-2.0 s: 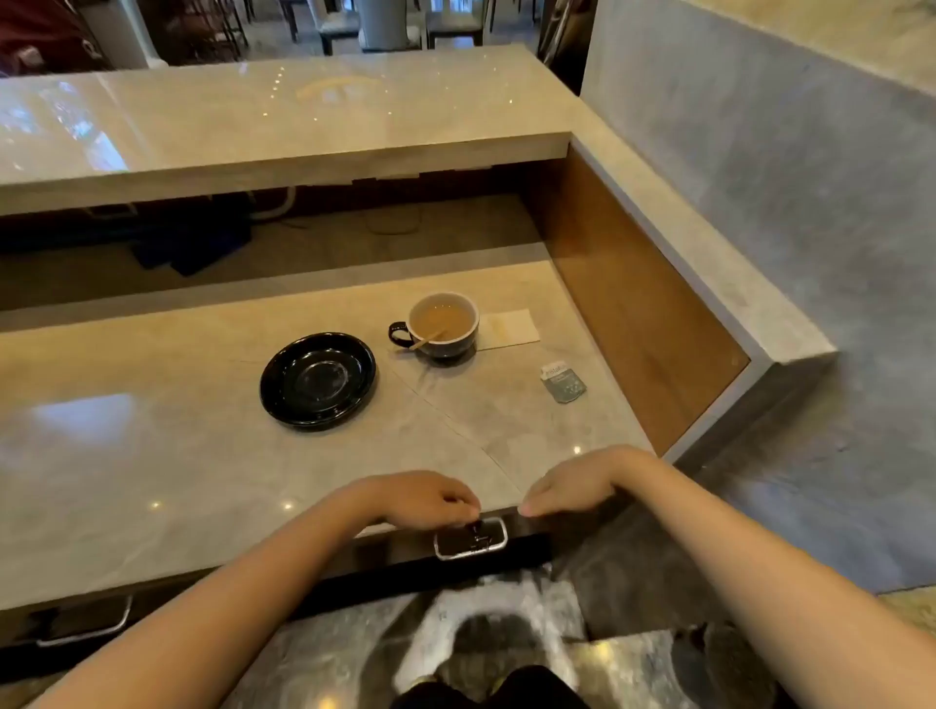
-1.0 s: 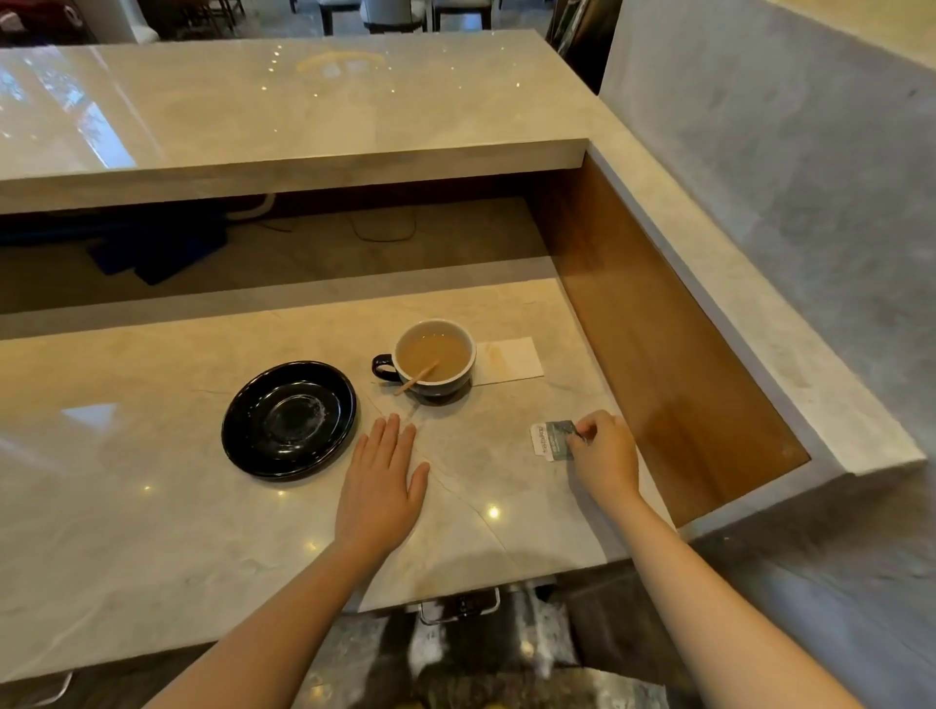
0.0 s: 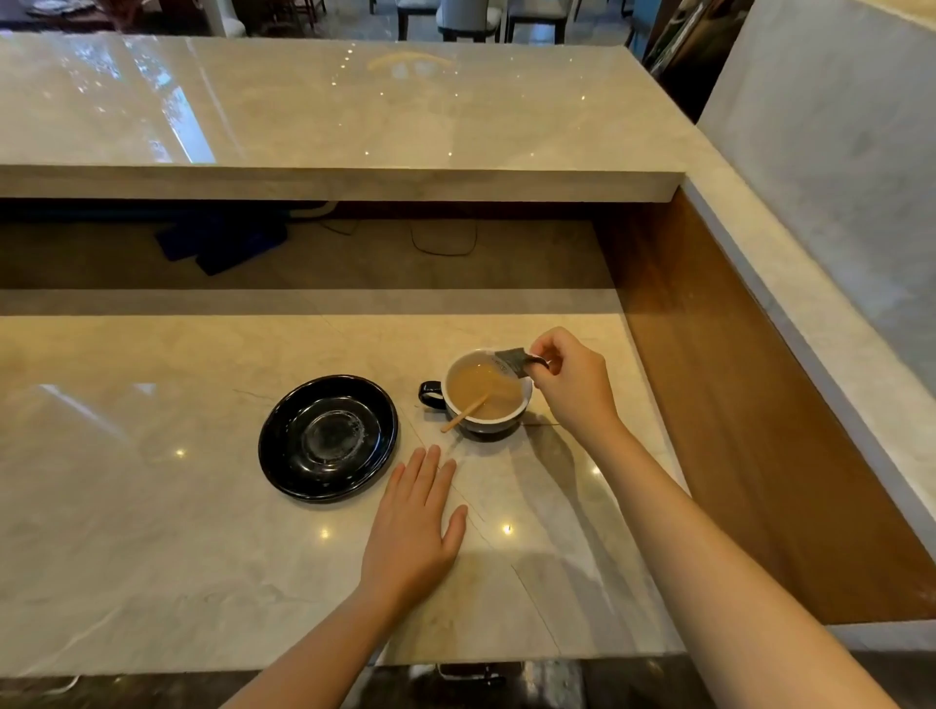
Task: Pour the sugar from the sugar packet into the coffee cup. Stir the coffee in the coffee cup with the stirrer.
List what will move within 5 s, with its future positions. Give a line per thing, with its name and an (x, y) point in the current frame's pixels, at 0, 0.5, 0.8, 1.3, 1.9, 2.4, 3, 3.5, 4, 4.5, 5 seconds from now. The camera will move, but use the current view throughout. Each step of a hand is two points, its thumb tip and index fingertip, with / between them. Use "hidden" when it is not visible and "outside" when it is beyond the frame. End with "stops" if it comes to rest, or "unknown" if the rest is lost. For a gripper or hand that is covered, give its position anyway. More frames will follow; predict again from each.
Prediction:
grey-green sugar packet: (513, 361) (513, 354) (513, 357) (513, 354) (521, 357) (525, 360) (522, 359) (547, 374) (620, 492) (635, 526) (614, 509)
right hand: (531, 358)/(529, 352) (515, 353)/(519, 357) (516, 356)/(518, 360) (518, 358)/(520, 357) (525, 359)/(524, 350) (525, 361)/(522, 353) (523, 356)/(516, 350) (545, 366)/(549, 359) (614, 477)/(617, 472) (625, 499)/(637, 465) (462, 435)/(452, 400)

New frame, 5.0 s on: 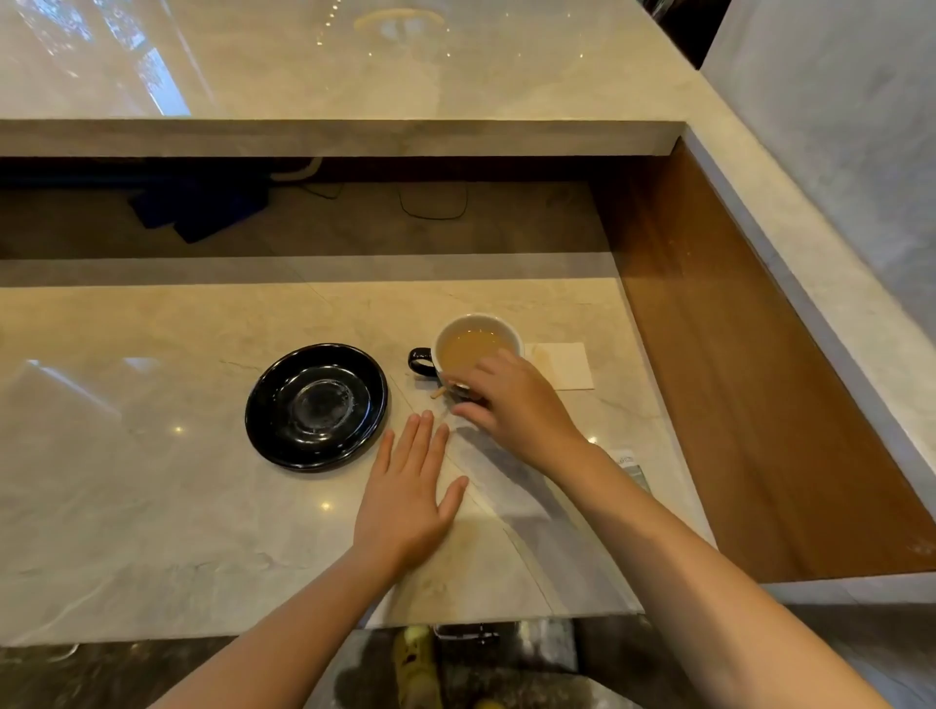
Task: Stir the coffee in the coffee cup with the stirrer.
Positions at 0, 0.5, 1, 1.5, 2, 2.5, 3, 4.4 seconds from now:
wooden stirrer: (442, 390) (487, 338) (509, 305) (510, 341) (530, 347) (503, 344) (513, 366) (505, 363)
right hand: (454, 402)/(443, 367) (494, 327)/(488, 324) (517, 286)/(507, 295) (523, 316)/(509, 322) (543, 330)/(530, 337) (526, 321)/(511, 323) (527, 352)/(512, 355) (517, 354)/(504, 355)

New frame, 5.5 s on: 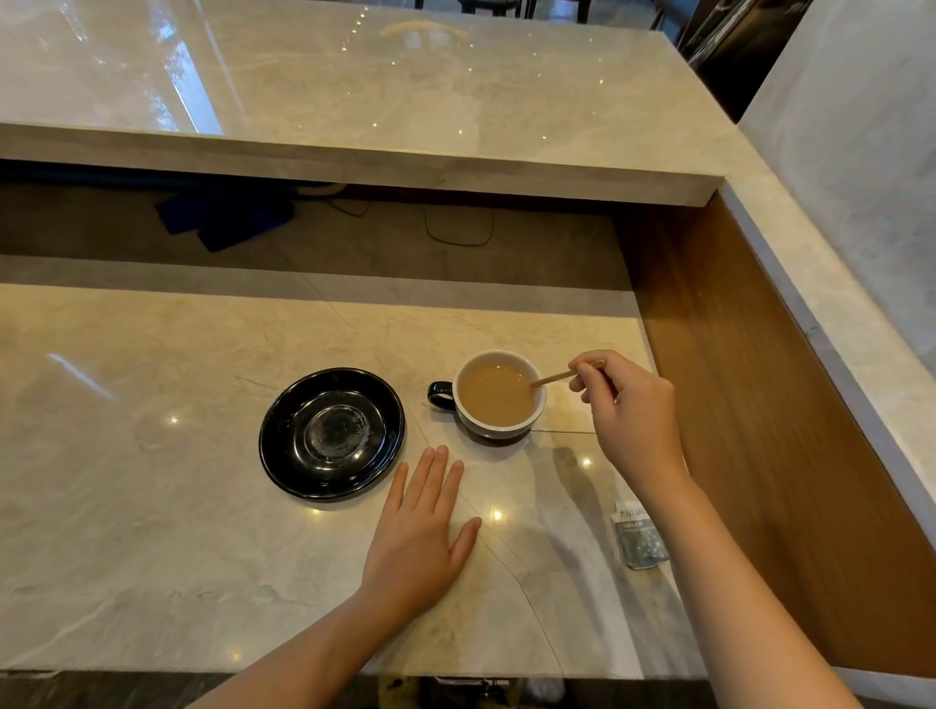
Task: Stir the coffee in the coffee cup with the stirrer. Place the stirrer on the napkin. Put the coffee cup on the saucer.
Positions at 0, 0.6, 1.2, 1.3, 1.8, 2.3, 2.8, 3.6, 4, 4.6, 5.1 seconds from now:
wooden stirrer: (565, 376) (570, 369) (599, 419) (591, 425) (576, 430) (574, 424) (567, 433) (558, 438) stops
black coffee cup with white interior: (499, 395) (499, 395) (499, 395) (499, 395) (499, 395) (499, 395) (499, 395) (499, 395) (497, 396) (495, 396) (458, 374)
left hand: (476, 515)/(456, 459) (477, 514)/(456, 459) (476, 517)/(458, 461) (479, 515)/(458, 461) (476, 516)/(458, 459) (476, 517)/(458, 459) (477, 516)/(459, 459) (440, 440)/(444, 423) (450, 398)/(448, 391) (445, 390)/(444, 404) (402, 376)/(395, 390)
right hand: (584, 365)/(570, 361) (586, 368)/(570, 361) (614, 435)/(606, 424) (604, 441)/(596, 431) (582, 456)/(583, 469) (584, 449)/(581, 456) (569, 460)/(582, 464) (484, 511)/(497, 471) (484, 511)/(496, 467) (483, 507)/(492, 466) (473, 485)/(475, 465)

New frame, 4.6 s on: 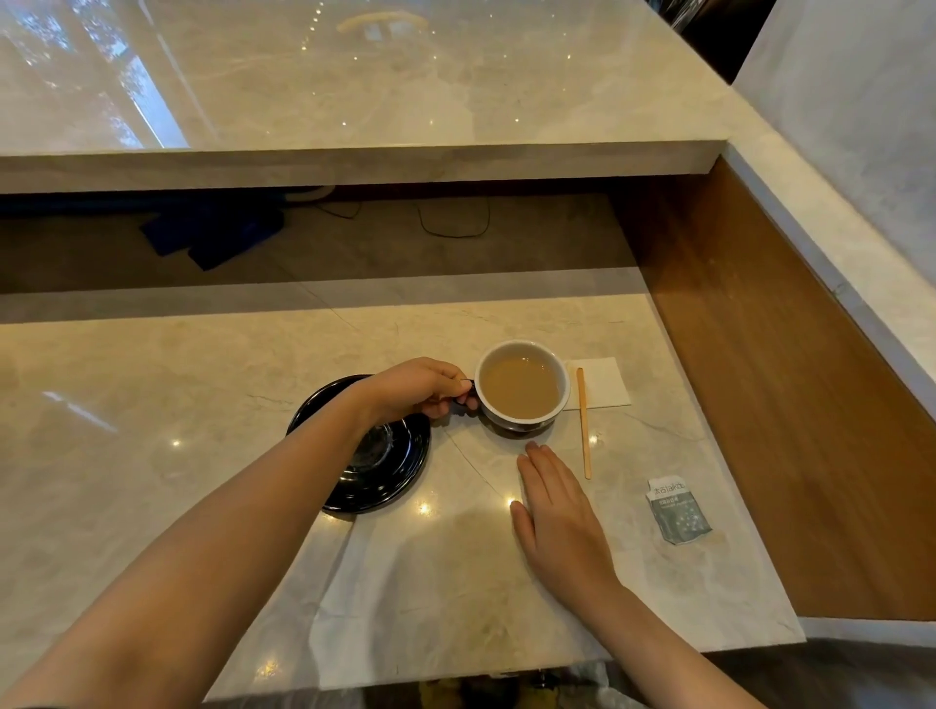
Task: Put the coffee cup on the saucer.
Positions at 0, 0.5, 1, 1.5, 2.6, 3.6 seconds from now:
black coffee cup with white interior: (521, 387) (483, 368) (363, 403) (354, 425) stops
left hand: (466, 387)/(468, 400) (423, 377)/(419, 392) (311, 420)/(299, 436) (307, 444)/(289, 452) (302, 437)/(329, 401) (306, 442)/(320, 415)
right hand: (518, 500)/(521, 457) (506, 479)/(504, 458) (422, 430)/(410, 431) (431, 428)/(410, 435) (429, 425)/(407, 427) (429, 426)/(417, 437)

